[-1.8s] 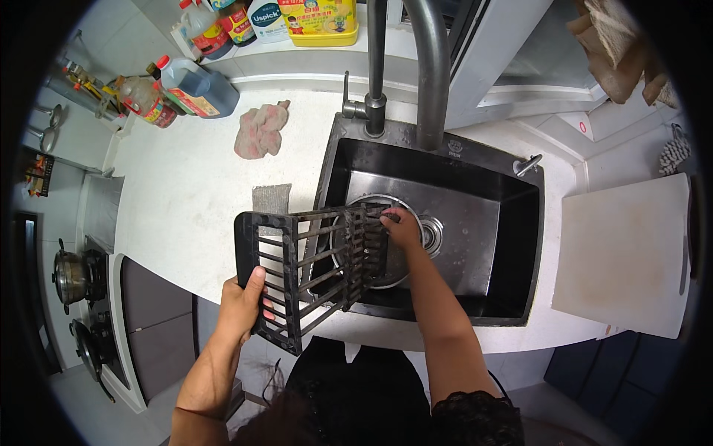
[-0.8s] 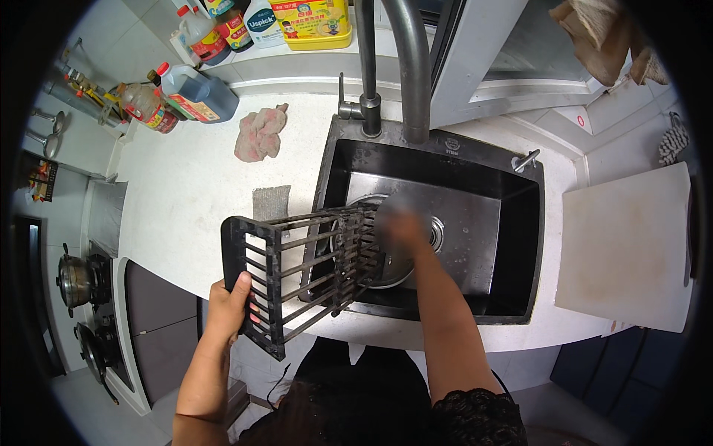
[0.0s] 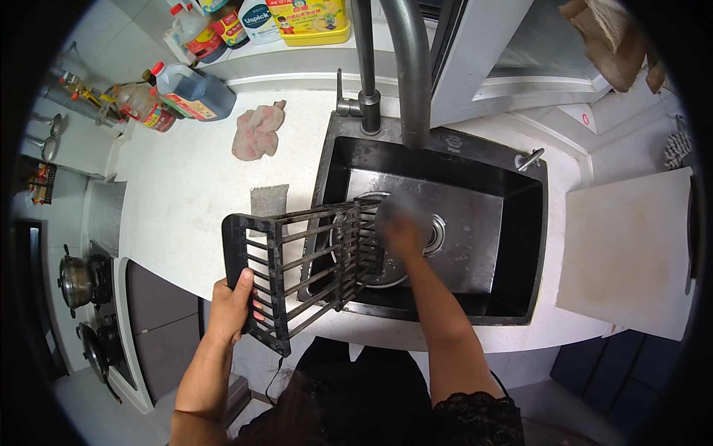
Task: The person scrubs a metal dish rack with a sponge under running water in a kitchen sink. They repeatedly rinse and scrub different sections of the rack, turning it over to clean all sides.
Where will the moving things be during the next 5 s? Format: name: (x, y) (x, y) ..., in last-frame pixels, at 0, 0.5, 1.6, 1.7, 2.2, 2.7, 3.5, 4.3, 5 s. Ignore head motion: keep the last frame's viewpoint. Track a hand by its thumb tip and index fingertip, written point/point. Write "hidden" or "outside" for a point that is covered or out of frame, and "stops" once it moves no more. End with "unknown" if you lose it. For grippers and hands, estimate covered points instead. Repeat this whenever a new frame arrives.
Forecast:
black metal dish rack: (309, 263) (298, 264) (305, 267) (306, 268) (301, 273) (317, 268) (312, 260) (314, 252) (307, 243)
steel wool scrubber: hidden hidden hidden hidden hidden hidden (360, 206) (356, 215) (353, 223)
left hand: (247, 266)/(255, 290) (236, 264)/(245, 285) (243, 265)/(253, 286) (244, 264)/(252, 286) (236, 276)/(249, 297) (253, 269)/(262, 291) (262, 254)/(270, 278) (254, 244)/(260, 266) (258, 226)/(260, 249)
right hand: (386, 227)/(395, 218) (369, 214)/(369, 201) (399, 237)/(403, 234) (395, 225)/(399, 221) (378, 222)/(387, 216) (406, 223)/(409, 214) (365, 208)/(364, 195) (402, 242)/(403, 241) (356, 230)/(359, 214)

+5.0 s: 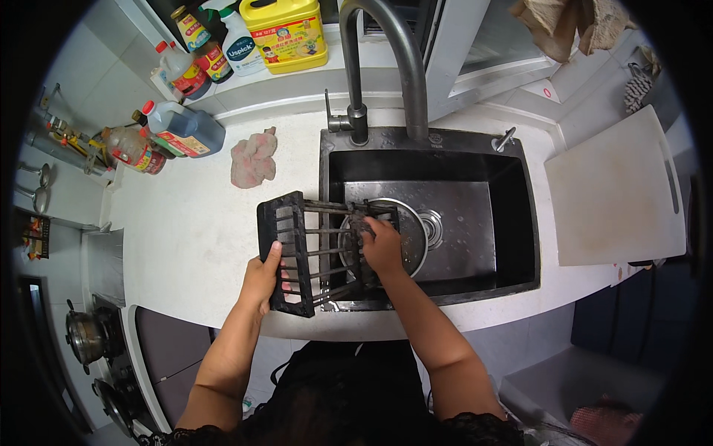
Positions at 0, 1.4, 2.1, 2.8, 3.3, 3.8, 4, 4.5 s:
black metal dish rack: (326, 251) (339, 251) (338, 254) (338, 240) (341, 236) (354, 243) (357, 245) (362, 251)
steel wool scrubber: (362, 227) (377, 258) (384, 277) (414, 249) (407, 246) (366, 253) (368, 257) (366, 270)
left hand: (278, 241)/(282, 265) (284, 247)/(293, 272) (286, 252)/(295, 274) (256, 254)/(275, 273) (257, 255)/(280, 272) (294, 255)/(308, 276) (303, 251)/(314, 273) (316, 260)/(321, 278)
right hand: (367, 234)/(366, 219) (381, 260)/(378, 249) (381, 284)/(383, 270) (415, 255)/(411, 240) (411, 253)/(408, 237) (372, 257)/(361, 240) (375, 257)/(365, 240) (378, 267)/(359, 257)

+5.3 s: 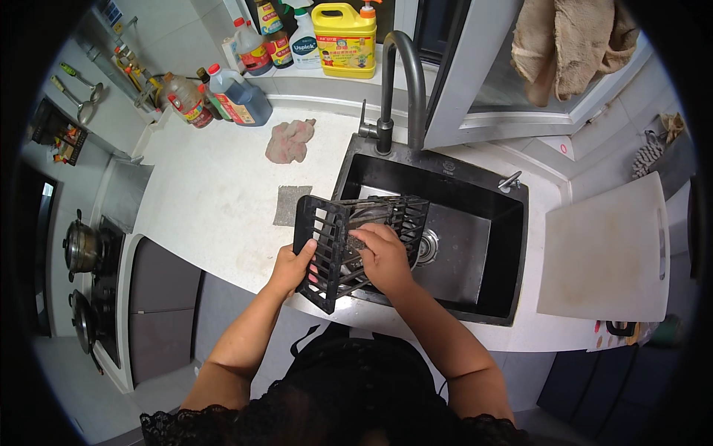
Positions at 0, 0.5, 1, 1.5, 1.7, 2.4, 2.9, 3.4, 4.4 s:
black metal dish rack: (356, 245) (356, 248) (356, 247) (359, 247) (360, 244) (371, 223) (371, 236) (373, 236) (371, 241)
steel wool scrubber: (356, 243) (373, 238) (387, 236) (359, 224) (379, 218) (362, 220) (348, 221) (344, 223) (395, 222)
left hand: (314, 240)/(316, 256) (315, 242)/(315, 259) (309, 241)/(309, 259) (312, 241)/(312, 258) (313, 239)/(312, 258) (351, 239)/(310, 190) (324, 247)/(299, 190) (321, 249)/(298, 191) (321, 256)/(298, 200)
right hand: (365, 247)/(357, 232) (382, 240)/(374, 230) (394, 243)/(387, 228) (370, 232)/(361, 213) (384, 224)/(378, 208) (379, 219)/(374, 207) (352, 238)/(342, 207) (347, 231)/(342, 212) (395, 226)/(387, 213)

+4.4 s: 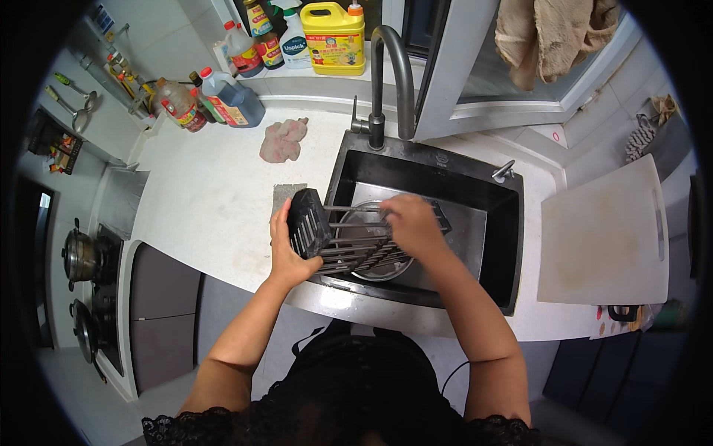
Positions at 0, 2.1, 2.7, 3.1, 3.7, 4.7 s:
black metal dish rack: (364, 234) (360, 236) (361, 242) (357, 240) (347, 231) (346, 216)
steel wool scrubber: (388, 214) (410, 214) (418, 224) (423, 226) hidden (365, 208)
left hand: (316, 251)/(291, 196) (292, 249)/(273, 187) (295, 255)/(279, 193) (282, 253)/(265, 191) (278, 274)/(255, 198) (324, 214)/(315, 215)
right hand: (388, 218)/(379, 205) (415, 219)/(404, 205) (418, 233)/(408, 217) (426, 232)/(418, 219) (418, 210)/(409, 207) (363, 209)/(362, 195)

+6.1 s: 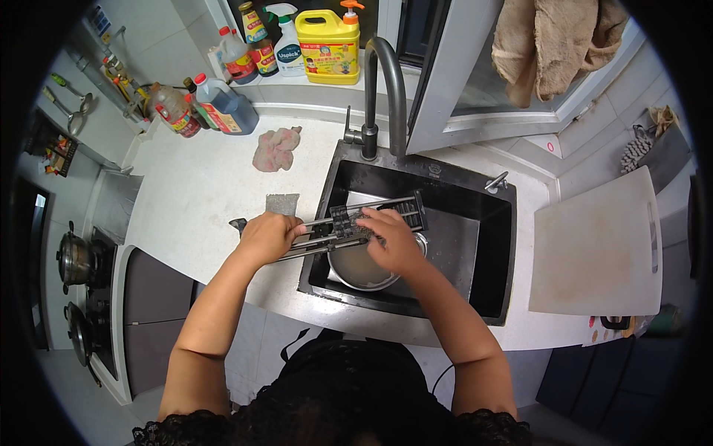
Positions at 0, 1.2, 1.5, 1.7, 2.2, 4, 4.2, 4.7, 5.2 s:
black metal dish rack: (336, 227) (344, 236) (343, 238) (353, 240) (353, 238) (420, 224) (419, 224) (417, 230) (410, 233)
steel wool scrubber: (369, 231) (415, 232) (406, 235) (379, 233) (395, 226) hidden hidden (428, 223) (422, 227)
round steel basin: (367, 251) (367, 251) (367, 251) (367, 251) (367, 251) (427, 264) stops
left hand: (306, 228)/(299, 229) (311, 234)/(306, 234) (313, 235)/(306, 236) (321, 235)/(315, 237) (329, 236)/(323, 238) (394, 227)/(387, 228) (396, 226)/(389, 226) (399, 234)/(394, 235) (395, 238)/(390, 240)
right hand: (372, 235)/(365, 217) (407, 239)/(409, 226) (405, 243)/(405, 229) (380, 240)/(379, 224) (397, 226)/(395, 219) (428, 272)/(429, 272) (428, 275)/(428, 273) (438, 228)/(437, 215) (432, 231)/(430, 220)

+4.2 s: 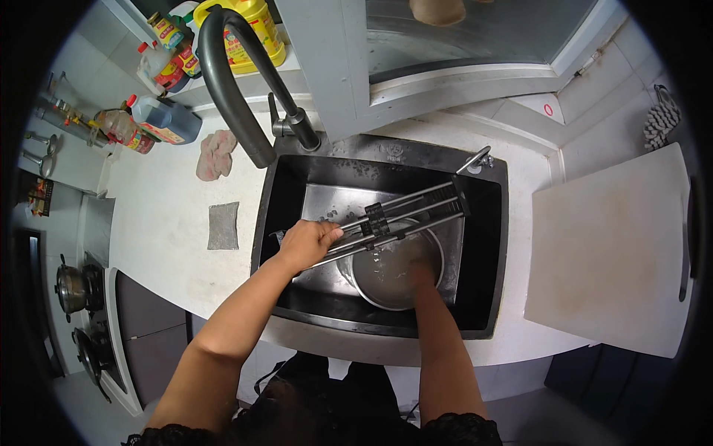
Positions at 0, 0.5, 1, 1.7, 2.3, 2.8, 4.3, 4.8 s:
black metal dish rack: (373, 225) (370, 233) (360, 239) (352, 235) (356, 237) (361, 238) (342, 248) (339, 248)
steel wool scrubber: hidden (378, 227) (375, 231) (415, 232) (391, 281) (386, 240) hidden hidden
left hand: (341, 232)/(337, 230) (346, 241)/(343, 242) (341, 248)/(338, 248) (325, 249)/(322, 247) (325, 252)/(320, 250) (337, 257)/(332, 255) (328, 264)/(325, 263) (324, 257)/(327, 265)
right hand: (409, 270)/(410, 267) (392, 232)/(389, 216) (388, 234)/(384, 220) (417, 242)/(415, 227) (389, 286)/(389, 270) (383, 250)/(381, 242) (379, 254)/(377, 248) (348, 266)/(348, 261)

